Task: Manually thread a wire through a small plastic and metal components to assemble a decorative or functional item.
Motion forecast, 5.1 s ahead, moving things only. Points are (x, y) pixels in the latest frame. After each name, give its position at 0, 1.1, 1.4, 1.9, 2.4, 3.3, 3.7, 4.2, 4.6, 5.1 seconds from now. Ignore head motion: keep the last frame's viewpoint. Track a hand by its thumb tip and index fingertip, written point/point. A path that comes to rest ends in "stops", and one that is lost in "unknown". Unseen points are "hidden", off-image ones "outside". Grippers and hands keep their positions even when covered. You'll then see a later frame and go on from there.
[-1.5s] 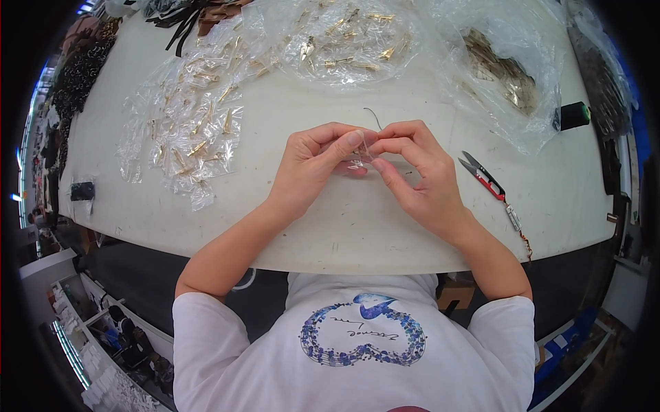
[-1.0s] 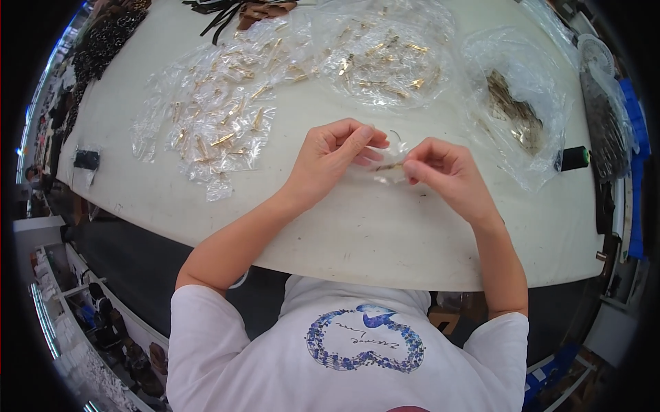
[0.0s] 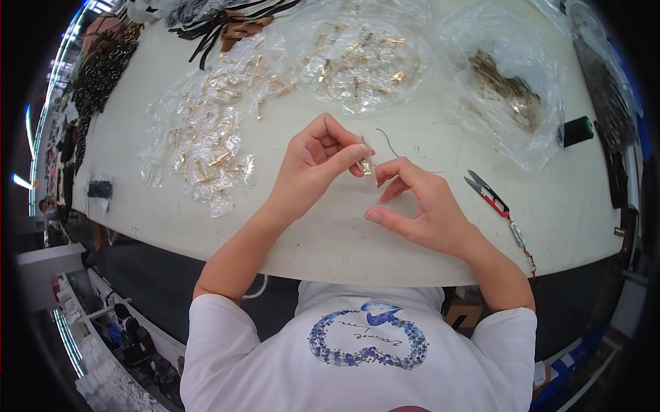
small clear plastic bag: (367, 165) (390, 159) (388, 169) (389, 166) (391, 166) (391, 165) (391, 166) (384, 178) (386, 166) (386, 162)
left hand: (354, 143)/(349, 139) (377, 169)/(386, 153) (381, 176)/(389, 159) (379, 175)/(388, 155) (379, 175)/(389, 158) (377, 178)/(392, 154) (381, 176)/(392, 158) (377, 175)/(381, 171) stops
right hand: (386, 191)/(383, 177) (397, 163)/(389, 160) (394, 166)/(390, 164) (393, 167)/(390, 168) (394, 166)/(394, 171) (395, 169)/(398, 171) (394, 174)/(396, 172) (389, 184)/(396, 182) (390, 181)/(396, 180) (387, 175)/(396, 172)

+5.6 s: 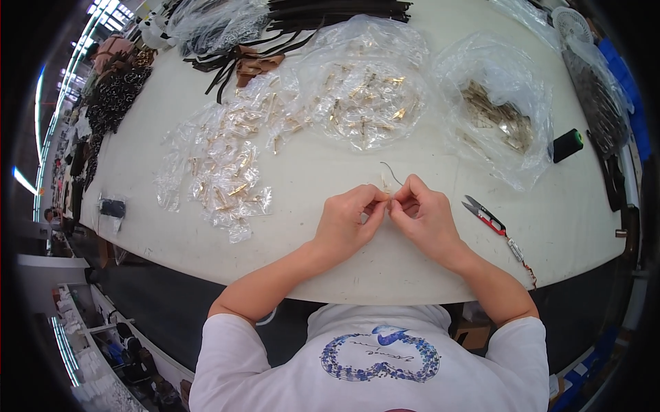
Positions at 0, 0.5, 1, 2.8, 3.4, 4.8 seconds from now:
small clear plastic bag: (388, 188) (388, 191) (407, 194) (401, 192) (396, 195) (342, 166)
long gold metal clasp: (387, 188) (391, 190) (396, 191) (385, 193) (391, 196) (399, 178)
left hand: (382, 204)/(384, 200) (382, 201)/(379, 199) (387, 202)/(387, 193) (386, 199)/(387, 198) (396, 197)/(394, 200) (388, 196)/(386, 192)
right hand: (394, 205)/(401, 202) (397, 198)/(404, 195) (408, 187)/(402, 183) (409, 195)/(399, 186) (407, 201)/(403, 188) (414, 179)/(406, 176)

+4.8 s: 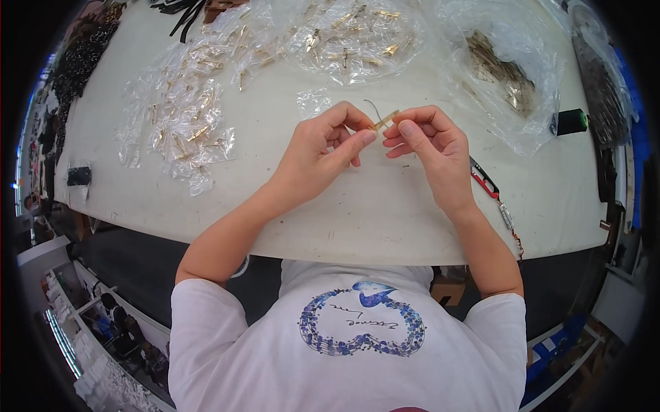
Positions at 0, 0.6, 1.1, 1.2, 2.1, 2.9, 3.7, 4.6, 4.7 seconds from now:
long gold metal clasp: (386, 121) (336, 75) (382, 128) (385, 131) (348, 127) (338, 118) stops
thin dark cord: (375, 109) (375, 109) (375, 109) (375, 109) (379, 124) (376, 139) (393, 147) (380, 141) (379, 142)
small gold metal fitting: hidden hidden (373, 137) (375, 139) (359, 138) hidden hidden hidden hidden
small pink-handled pin tool: hidden (328, 152) (392, 130) (387, 137) hidden hidden hidden hidden hidden
left hand: (371, 141)/(369, 136) (329, 94)/(328, 99) (369, 144)/(360, 146) (372, 146)/(364, 148) (351, 138)/(338, 151) (365, 146)/(373, 145) (375, 161)/(379, 161) (367, 148)/(374, 140) (365, 148)/(372, 139)
right hand: (406, 124)/(395, 120) (344, 154)/(347, 148) (403, 136)/(401, 132) (394, 145)/(395, 139) (406, 144)/(412, 142) (402, 148)/(407, 133) (408, 145)/(415, 144) (392, 147)/(383, 148) (393, 147)/(383, 147)

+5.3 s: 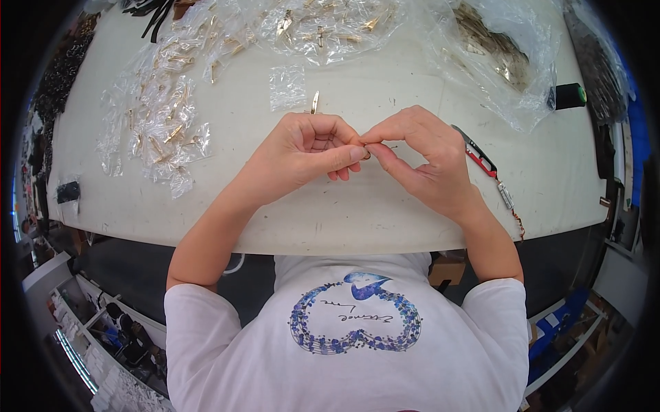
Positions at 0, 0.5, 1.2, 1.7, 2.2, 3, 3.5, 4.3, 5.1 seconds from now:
thin dark cord: (366, 154) (365, 142) (365, 149) (365, 158) (365, 142) (360, 131) stops
small gold metal fitting: (366, 157) (364, 144) (364, 152) (364, 161) (364, 144) (359, 132) (361, 134) stops
left hand: (364, 152)/(362, 156) (358, 140)/(361, 142) (358, 148)/(360, 151) (362, 156)/(359, 161) (357, 138)/(361, 142) (351, 138)/(354, 135) (350, 141)/(353, 134) (350, 143)/(356, 136) (355, 142)/(357, 139)
right hand: (377, 146)/(371, 138) (378, 142)/(373, 134) (377, 146)/(373, 139) (378, 151)/(371, 144) (379, 145)/(374, 138) (378, 137)/(376, 131) (377, 138)/(377, 133) (381, 139)/(387, 139) (378, 137)/(381, 132)

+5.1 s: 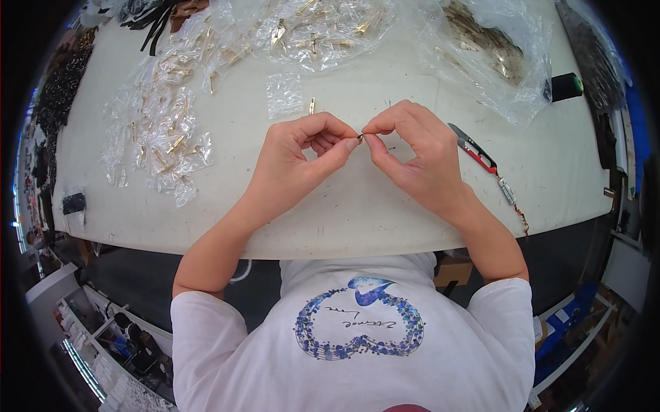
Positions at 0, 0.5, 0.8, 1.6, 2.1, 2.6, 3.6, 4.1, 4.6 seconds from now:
thin dark cord: (360, 137) (361, 140) (358, 136) (360, 139) (360, 140) (339, 136) (361, 135) (343, 142) (345, 138)
left hand: (352, 145)/(353, 142) (351, 145)/(353, 144) (349, 143)/(350, 142) (352, 147)/(352, 148) (340, 139)/(352, 139) (313, 98)/(328, 103) (353, 141)/(359, 139) (339, 123)/(345, 126) (332, 115)/(340, 118)
right hand: (374, 139)/(377, 134) (375, 142)/(377, 137) (372, 147)/(373, 136) (374, 142)/(375, 138) (358, 158)/(340, 114) (361, 151)/(348, 143) (374, 139)/(376, 136) (352, 154)/(340, 123) (360, 152)/(347, 145)

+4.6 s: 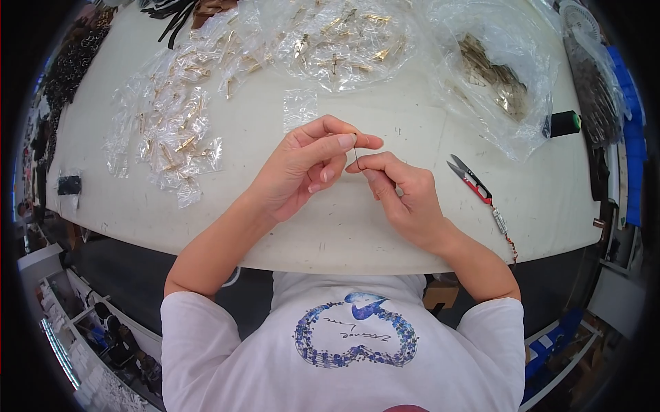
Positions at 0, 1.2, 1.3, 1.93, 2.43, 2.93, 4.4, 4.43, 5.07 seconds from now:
thin dark cord: (357, 160) (367, 152) (366, 144) (357, 157) (347, 144) (359, 159) (371, 146) (371, 145) (377, 93)
small gold metal fitting: hidden (365, 153) (365, 152) (361, 145) (367, 161) hidden hidden hidden (321, 145)
left hand: (349, 137)/(355, 141) (363, 155)/(364, 150) (360, 150)/(362, 149) (351, 140)/(355, 145) (339, 125)/(361, 137) (342, 129)/(354, 134) (344, 157)/(345, 155) (344, 156)/(345, 154) (321, 118)/(323, 118)
right hand: (368, 174)/(357, 167) (367, 172)/(359, 168) (366, 174)/(358, 170) (360, 181)/(353, 176) (362, 172)/(365, 174) (368, 171)/(359, 167) (404, 145)/(398, 144) (404, 145)/(398, 144) (434, 86)/(432, 80)

